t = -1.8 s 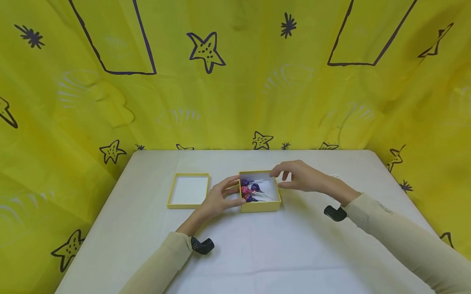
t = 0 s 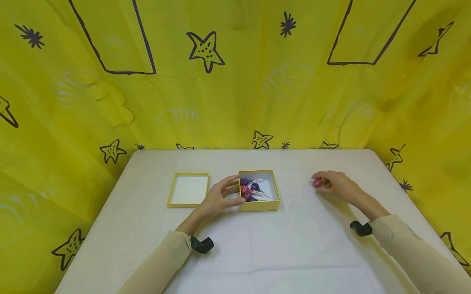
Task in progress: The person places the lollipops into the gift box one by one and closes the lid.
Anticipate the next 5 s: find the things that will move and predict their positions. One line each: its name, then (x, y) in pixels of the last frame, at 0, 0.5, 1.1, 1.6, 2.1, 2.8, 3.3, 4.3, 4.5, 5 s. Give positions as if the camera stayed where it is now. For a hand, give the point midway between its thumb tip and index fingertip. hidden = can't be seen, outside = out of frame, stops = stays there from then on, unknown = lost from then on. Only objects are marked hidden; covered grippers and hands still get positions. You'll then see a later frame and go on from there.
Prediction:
pink lollipop: (317, 184) (317, 184) (317, 184) (316, 184) (315, 183) (311, 176) (307, 169) (290, 165) (283, 166) (265, 170)
right hand: (318, 186) (318, 187) (318, 187) (318, 187) (316, 187) (313, 179) (309, 173) (292, 167) (285, 169) (267, 173)

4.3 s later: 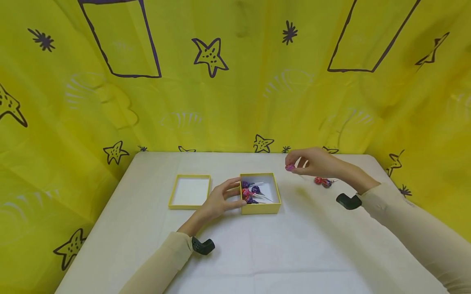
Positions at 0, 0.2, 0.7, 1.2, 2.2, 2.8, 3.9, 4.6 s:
pink lollipop: (291, 167) (283, 168) (266, 172) (259, 180) (255, 194) stops
right hand: (293, 170) (286, 171) (269, 175) (261, 183) (258, 197) (258, 199) (258, 195) (265, 179)

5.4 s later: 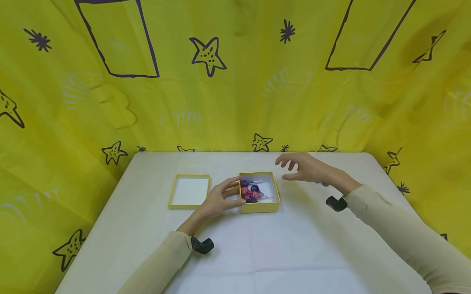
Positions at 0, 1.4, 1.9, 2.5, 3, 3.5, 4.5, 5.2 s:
red lollipop: (317, 178) (317, 178) (317, 176) (316, 177) (316, 176) (316, 176) (308, 165) (294, 160)
right hand: (283, 172) (316, 178) (319, 181) (319, 180) (319, 180) (319, 180) (309, 170) (297, 163)

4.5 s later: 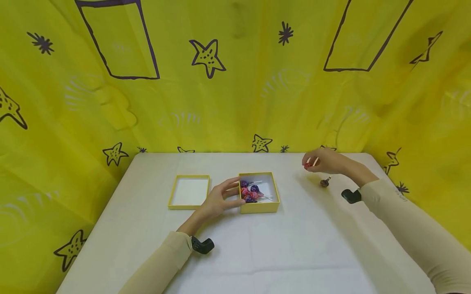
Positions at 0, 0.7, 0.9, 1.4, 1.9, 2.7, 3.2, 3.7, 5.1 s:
red lollipop: (307, 165) (293, 160) (289, 159) (280, 161) (263, 167) (253, 182) (252, 186) stops
right hand: (309, 170) (296, 163) (292, 162) (281, 164) (265, 170) (255, 185) (254, 189) stops

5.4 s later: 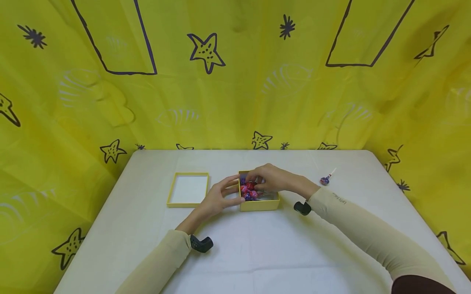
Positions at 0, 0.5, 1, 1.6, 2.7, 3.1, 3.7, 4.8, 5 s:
right hand: (254, 187) (259, 181) (261, 177) (287, 168) (320, 173) (325, 178) stops

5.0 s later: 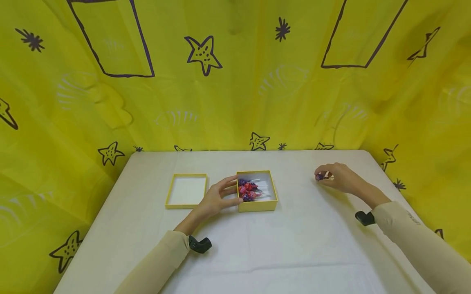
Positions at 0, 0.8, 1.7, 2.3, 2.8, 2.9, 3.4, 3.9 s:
purple lollipop: (319, 176) (307, 168) (284, 162) (267, 161) (256, 169) (254, 171) (250, 176) (247, 179)
right hand: (322, 181) (310, 172) (287, 165) (270, 163) (259, 172) (258, 173) (254, 179) (249, 181)

